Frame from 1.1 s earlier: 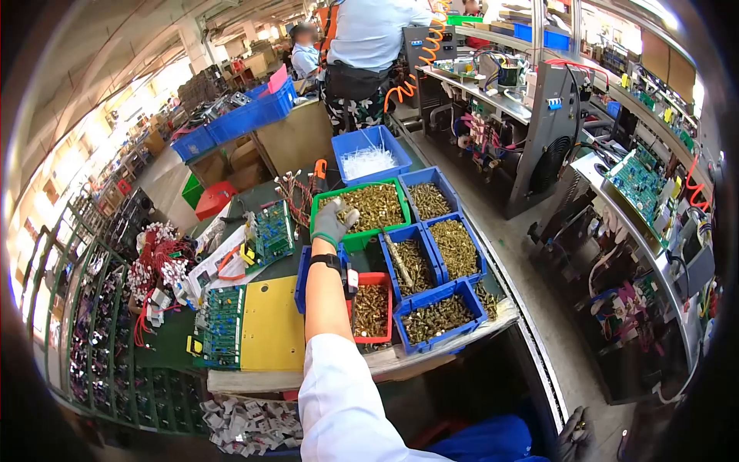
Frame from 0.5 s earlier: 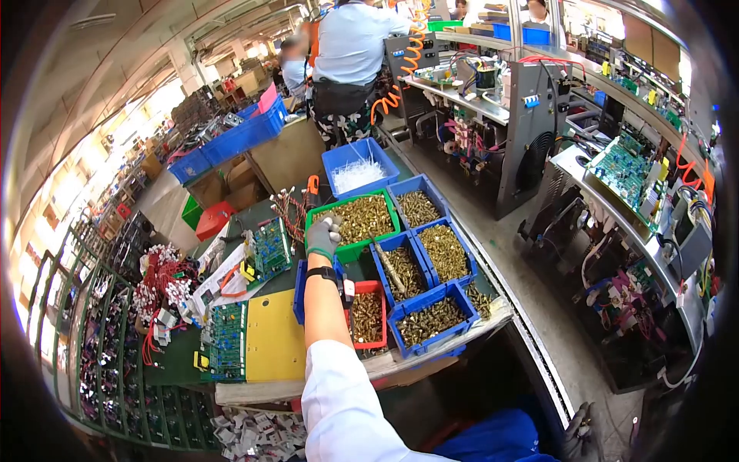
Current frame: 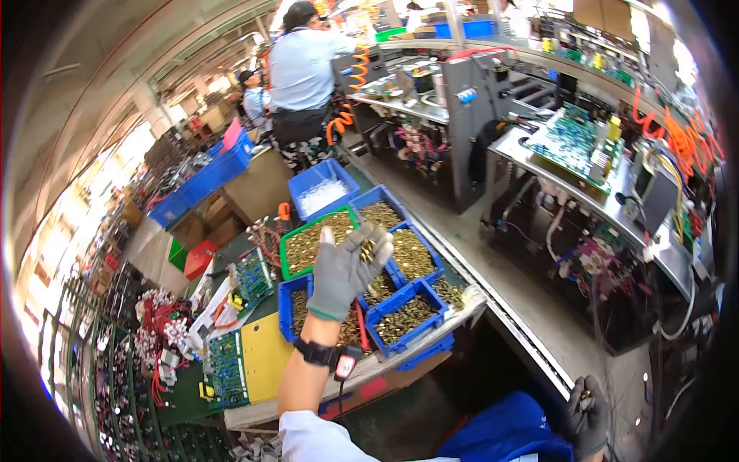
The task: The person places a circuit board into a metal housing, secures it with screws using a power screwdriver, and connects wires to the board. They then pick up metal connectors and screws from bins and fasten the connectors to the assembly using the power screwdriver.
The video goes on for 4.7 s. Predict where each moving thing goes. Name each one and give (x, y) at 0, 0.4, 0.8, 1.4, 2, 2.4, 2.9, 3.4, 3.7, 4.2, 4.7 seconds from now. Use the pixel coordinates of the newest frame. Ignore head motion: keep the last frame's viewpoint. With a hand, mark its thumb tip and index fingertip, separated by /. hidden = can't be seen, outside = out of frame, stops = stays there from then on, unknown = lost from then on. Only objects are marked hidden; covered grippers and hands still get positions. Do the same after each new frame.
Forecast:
handful of brass nuts and washers: (368, 248) (491, 329) (579, 382) (638, 413) stops
small bunch of brass screws: (587, 397) (609, 413) (624, 424) (639, 435) stops
left hand: (323, 228)/(368, 229) (541, 353)/(549, 347) (636, 409)/(644, 406) (639, 406)/(649, 397) (639, 403)/(641, 400) (487, 338)/(488, 328) (269, 276)/(261, 268) (305, 373)/(267, 364) (290, 367)/(265, 349) (304, 376)/(283, 368) (303, 380)/(278, 363)
right hand: (592, 390)/(586, 391) (615, 416)/(610, 406) (644, 434)/(644, 432) unknown

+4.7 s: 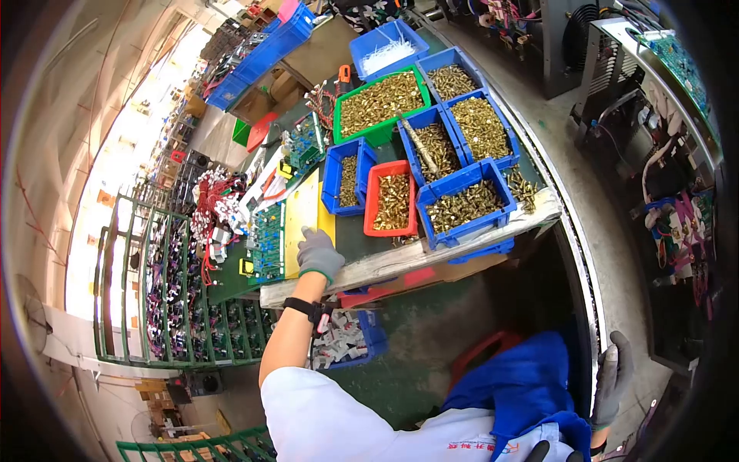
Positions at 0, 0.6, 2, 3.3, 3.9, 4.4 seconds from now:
left hand: (339, 260)/(317, 239) (316, 257)/(316, 221) (286, 289)/(276, 282) (603, 450)/(615, 443) (628, 444)/(632, 439) (629, 442)/(630, 443)
right hand: (617, 350)/(618, 337) (615, 353)/(616, 339) (603, 396)/(606, 378) unknown

